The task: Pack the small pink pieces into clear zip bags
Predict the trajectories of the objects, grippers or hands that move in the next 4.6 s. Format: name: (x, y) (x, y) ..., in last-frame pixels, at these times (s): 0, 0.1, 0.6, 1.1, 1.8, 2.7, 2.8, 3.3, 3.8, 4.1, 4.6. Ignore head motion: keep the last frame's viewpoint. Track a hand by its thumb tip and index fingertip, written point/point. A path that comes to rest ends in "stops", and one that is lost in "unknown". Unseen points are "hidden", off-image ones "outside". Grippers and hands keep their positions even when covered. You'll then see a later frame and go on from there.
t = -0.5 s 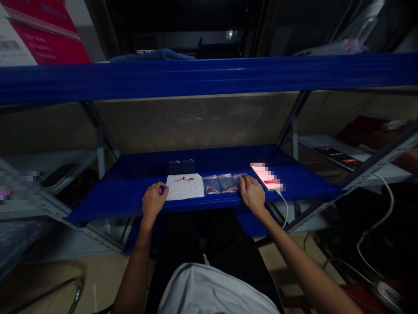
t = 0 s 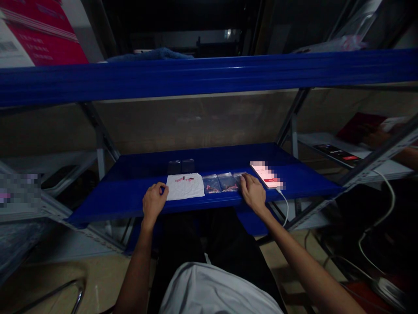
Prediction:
clear zip bag: (212, 184) (212, 184) (212, 184) (212, 184) (212, 184) (211, 175) (211, 175) (201, 183) (204, 182) (203, 179) (201, 179)
left hand: (166, 188)/(166, 189) (166, 188)/(166, 189) (166, 187)/(166, 189) (166, 187)/(167, 189) (189, 180)/(192, 180) (210, 167)/(211, 163) (208, 170)/(210, 166) (206, 182)/(203, 183) (203, 181)/(204, 181) (201, 178)/(201, 180) (195, 177)/(200, 176)
right hand: (243, 178)/(241, 174) (243, 179)/(241, 175) (242, 179)/(241, 176) (242, 180)/(241, 176) (239, 176)/(240, 173) (215, 171)/(217, 164) (215, 170)/(215, 165) (203, 181)/(201, 182) (202, 178)/(201, 181) (203, 177)/(202, 180) (205, 177)/(206, 181)

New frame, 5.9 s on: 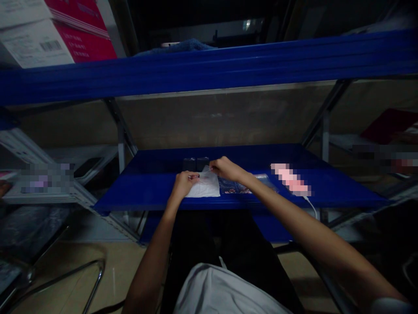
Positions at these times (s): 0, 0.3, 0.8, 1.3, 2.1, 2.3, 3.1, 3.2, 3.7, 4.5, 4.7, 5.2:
clear zip bag: (207, 174) (206, 174) (205, 173) (206, 171) (206, 171) (210, 160) (218, 160) (217, 163) stops
clear zip bag: (228, 187) (228, 187) (228, 187) (228, 187) (228, 187) (228, 187) (228, 187) (228, 187) (228, 187) (229, 181) (226, 171) (226, 180)
left hand: (198, 180)/(199, 175) (201, 181)/(202, 178) (201, 180)/(201, 179) (200, 179)/(201, 176) (199, 178)/(202, 174) (204, 173)/(201, 167) (214, 162)/(212, 155) (214, 166)/(215, 161) (216, 164)/(217, 163) (226, 171)/(230, 171) (224, 166)/(226, 169) (227, 178)/(225, 180)
right hand: (214, 171)/(213, 174) (213, 168)/(206, 172) (211, 172)/(205, 170) (212, 172)/(208, 170) (210, 170)/(208, 165) (211, 164)/(214, 162) unknown

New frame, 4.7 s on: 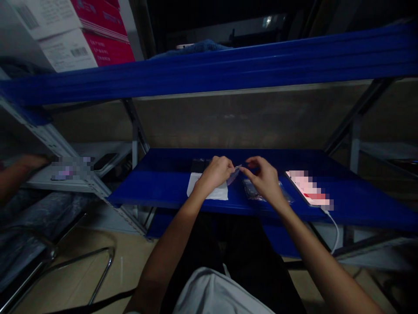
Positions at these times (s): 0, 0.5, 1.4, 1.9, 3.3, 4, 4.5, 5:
clear zip bag: (235, 174) (235, 184) (232, 185) (230, 184) (208, 174) (204, 175) (202, 173) (207, 166)
left hand: (233, 169)/(236, 172) (236, 182)/(234, 183) (230, 179)/(231, 184) (223, 179)/(232, 179) (200, 178)/(200, 173) (199, 182)/(199, 181) (196, 180)/(198, 179) (205, 171)/(204, 170)
right hand: (241, 167)/(243, 165) (231, 178)/(230, 179) (234, 180)/(235, 186) (233, 177)/(233, 185) (215, 171)/(214, 172) (209, 174)/(204, 170) (209, 174)/(206, 172) (211, 168)/(213, 165)

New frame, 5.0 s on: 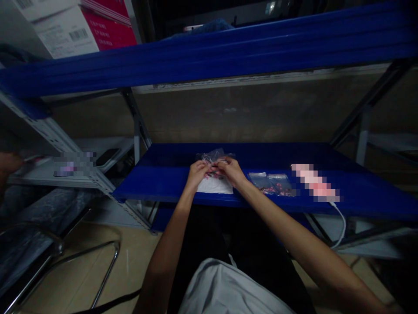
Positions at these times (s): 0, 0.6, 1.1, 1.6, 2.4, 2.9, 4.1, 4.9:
clear zip bag: (212, 160) (210, 151) (203, 156) stops
clear zip bag: (261, 183) (261, 183) (261, 183) (261, 183) (263, 182) (265, 181) (248, 178) (248, 179)
left hand: (210, 165)/(209, 164) (208, 159)/(205, 152) (195, 160)/(198, 156) unknown
right hand: (216, 162)/(218, 159) (211, 160)/(212, 158) (207, 160)/(206, 158) (208, 160)/(207, 158) (261, 174)/(256, 171) (262, 170)/(261, 172) (240, 174)/(239, 172) (240, 173)/(242, 176)

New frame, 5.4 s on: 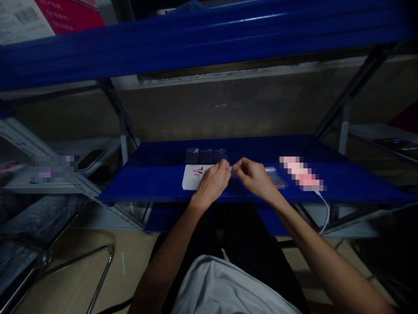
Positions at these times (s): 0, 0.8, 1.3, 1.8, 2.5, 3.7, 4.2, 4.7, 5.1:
clear zip bag: (234, 175) (228, 177) (224, 165) (221, 158) (211, 158) (214, 153) (208, 150) (207, 155) (207, 155)
left hand: (230, 169)/(230, 172) (221, 171)/(232, 172) (221, 168)/(219, 162) (200, 158)/(201, 153) (205, 162)/(209, 162) (208, 156)/(207, 152) (205, 154)/(200, 143) unknown
right hand: (234, 167)/(234, 171) (228, 171)/(232, 178) (229, 170)/(229, 166) (226, 157)/(230, 159) (216, 157)/(214, 161) (223, 157)/(222, 154) (217, 155)/(215, 153) (213, 159)/(211, 158) (234, 160)/(231, 161)

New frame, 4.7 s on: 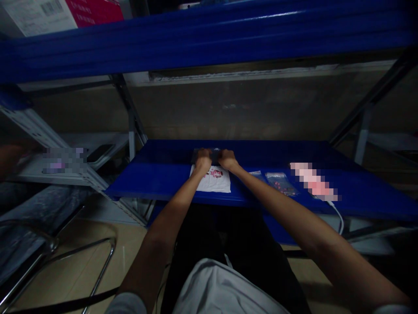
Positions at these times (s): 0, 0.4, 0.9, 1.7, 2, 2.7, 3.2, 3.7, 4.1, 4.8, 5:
clear zip bag: (257, 178) (257, 178) (283, 185) (299, 183) (281, 178) (270, 186) (268, 186) (268, 184) (267, 183) (257, 180) (247, 180)
right hand: (220, 160)/(218, 159) (243, 163)/(239, 164) (285, 177)/(282, 173) (282, 170)/(283, 173) (265, 164)/(271, 169) (248, 178)/(246, 182) (250, 175)/(248, 184) (250, 173)/(251, 183) (249, 173)/(246, 179) (245, 170)/(250, 182) (240, 168)/(245, 176)

